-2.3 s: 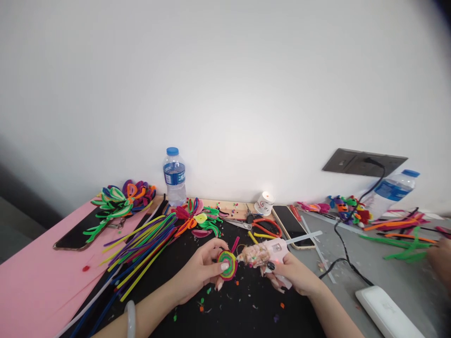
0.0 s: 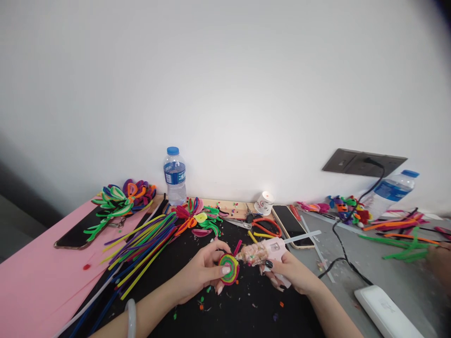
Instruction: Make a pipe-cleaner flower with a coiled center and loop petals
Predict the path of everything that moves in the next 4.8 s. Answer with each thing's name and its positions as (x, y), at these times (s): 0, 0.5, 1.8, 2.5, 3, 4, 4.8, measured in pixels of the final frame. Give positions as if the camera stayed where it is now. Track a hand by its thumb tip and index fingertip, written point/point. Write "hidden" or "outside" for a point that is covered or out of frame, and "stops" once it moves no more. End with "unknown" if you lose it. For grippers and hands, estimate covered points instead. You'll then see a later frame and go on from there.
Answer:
right hand: (263, 263)/(265, 268) (263, 263)/(266, 267) (265, 263)/(266, 269) (264, 263)/(266, 268) (264, 263)/(266, 270) (266, 259)/(267, 265) (266, 255)/(267, 261)

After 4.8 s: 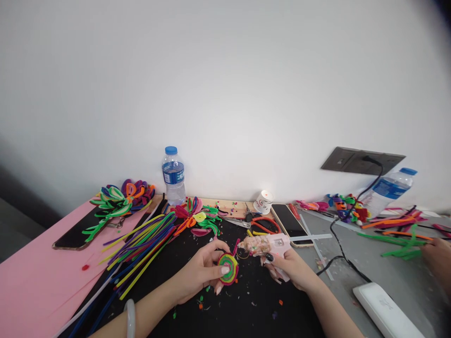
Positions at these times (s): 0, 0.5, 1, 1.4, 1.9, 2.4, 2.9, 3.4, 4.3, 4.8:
multicolored coiled pipe-cleaner disc: (228, 269) (227, 269) (228, 269) (229, 272) (230, 277) (231, 277) (231, 277) (232, 277) (229, 270) (229, 268)
pale pink hot glue gun: (273, 247) (275, 246) (308, 222) (335, 231) (339, 240) stops
left hand: (230, 267)/(228, 255) (230, 268)/(228, 255) (230, 267)/(228, 255) (232, 271)/(230, 259) (234, 276)/(232, 265) (235, 277)/(233, 266) (235, 277)/(234, 265) (235, 277)/(234, 266) (232, 266)/(231, 255) (232, 266)/(231, 255)
right hand: (266, 254)/(266, 260) (265, 251)/(267, 255) (303, 227)/(302, 223) (337, 240)/(340, 237) (297, 227)/(290, 227) (250, 252)/(246, 254) (248, 255)/(245, 257) (251, 256)/(248, 259) (254, 269)/(241, 268) (255, 268)/(242, 266)

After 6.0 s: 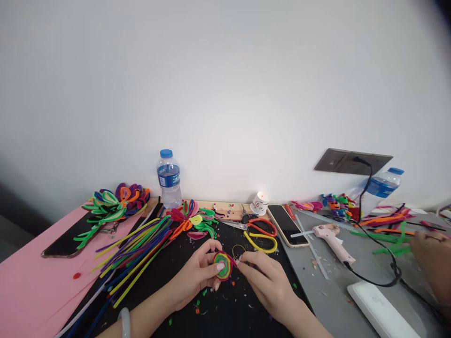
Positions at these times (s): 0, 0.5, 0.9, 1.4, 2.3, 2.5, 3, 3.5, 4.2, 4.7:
multicolored coiled pipe-cleaner disc: (223, 267) (222, 262) (222, 262) (221, 261) (220, 258) (219, 258) (223, 261) stops
right hand: (249, 272)/(237, 268) (245, 270)/(233, 265) (241, 269)/(230, 265) (240, 269)/(229, 263) (240, 267)/(228, 258) (240, 269)/(227, 258) (237, 267)/(231, 270) (238, 264)/(229, 265) (238, 265)/(232, 272) (237, 263)/(228, 266)

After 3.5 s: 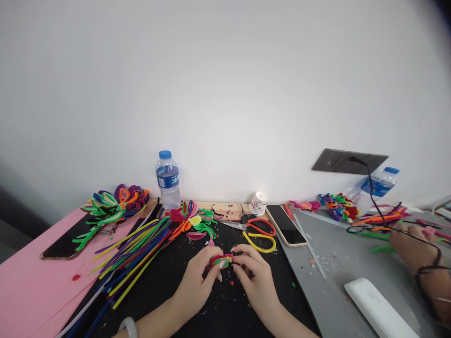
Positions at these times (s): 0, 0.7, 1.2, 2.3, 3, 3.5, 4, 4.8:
multicolored coiled pipe-cleaner disc: (222, 261) (223, 261) (223, 261) (224, 266) (224, 269) (229, 281) (227, 274) (218, 258)
left hand: (221, 262)/(225, 259) (221, 261)/(226, 260) (221, 262)/(226, 260) (224, 265)/(228, 263) (226, 266)/(227, 267) (233, 276)/(229, 273) (230, 269)/(228, 260) (221, 254)/(218, 249)
right hand: (237, 264)/(228, 264) (236, 265)/(231, 272) (236, 263)/(227, 265) (238, 267)/(231, 271) (234, 268)/(232, 273) (234, 286)/(239, 280) (235, 275)/(237, 271) (308, 235)/(301, 220)

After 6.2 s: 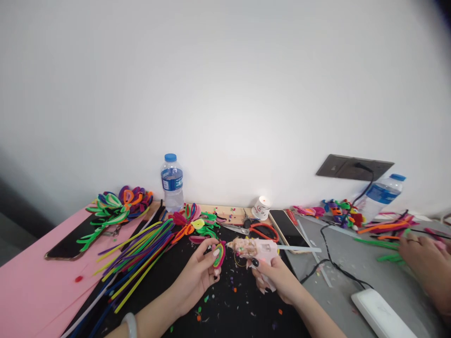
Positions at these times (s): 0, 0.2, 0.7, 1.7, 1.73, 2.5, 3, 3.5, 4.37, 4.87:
pale pink hot glue gun: (262, 253) (262, 253) (262, 253) (262, 254) (262, 254) (262, 253) (263, 254) (263, 256) (309, 232) (320, 237)
right hand: (253, 258)/(253, 264) (253, 258)/(253, 265) (253, 258)/(254, 266) (254, 261)/(255, 269) (254, 260)/(255, 269) (253, 258)/(254, 267) (254, 260)/(254, 268) (253, 262)/(255, 271) (310, 239)/(311, 237) (324, 236)/(325, 233)

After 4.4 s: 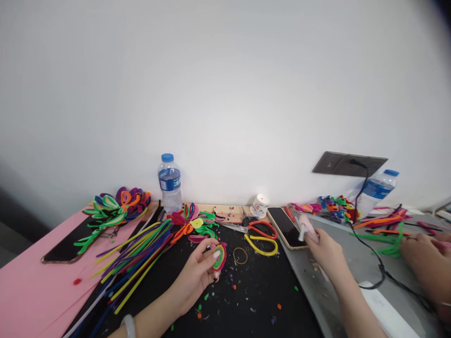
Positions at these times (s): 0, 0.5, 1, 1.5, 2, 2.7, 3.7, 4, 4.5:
multicolored coiled pipe-cleaner disc: (219, 256) (221, 261) (218, 256) (218, 256) (218, 255) (220, 255) (225, 258) (225, 259) (226, 263)
pale pink hot glue gun: (307, 228) (317, 233) (322, 238) stops
left hand: (220, 251)/(218, 245) (222, 255)/(220, 249) (218, 252)/(218, 246) (218, 252)/(219, 246) (219, 252)/(219, 246) (220, 252)/(219, 246) (224, 257)/(224, 249) (224, 258)/(224, 249) (223, 258)/(227, 258)
right hand: (307, 235)/(308, 233) (320, 232)/(321, 229) (238, 259)/(226, 245) (238, 263)/(226, 247) (238, 266)/(226, 249) (235, 266)/(226, 256) (233, 259)/(232, 257) stops

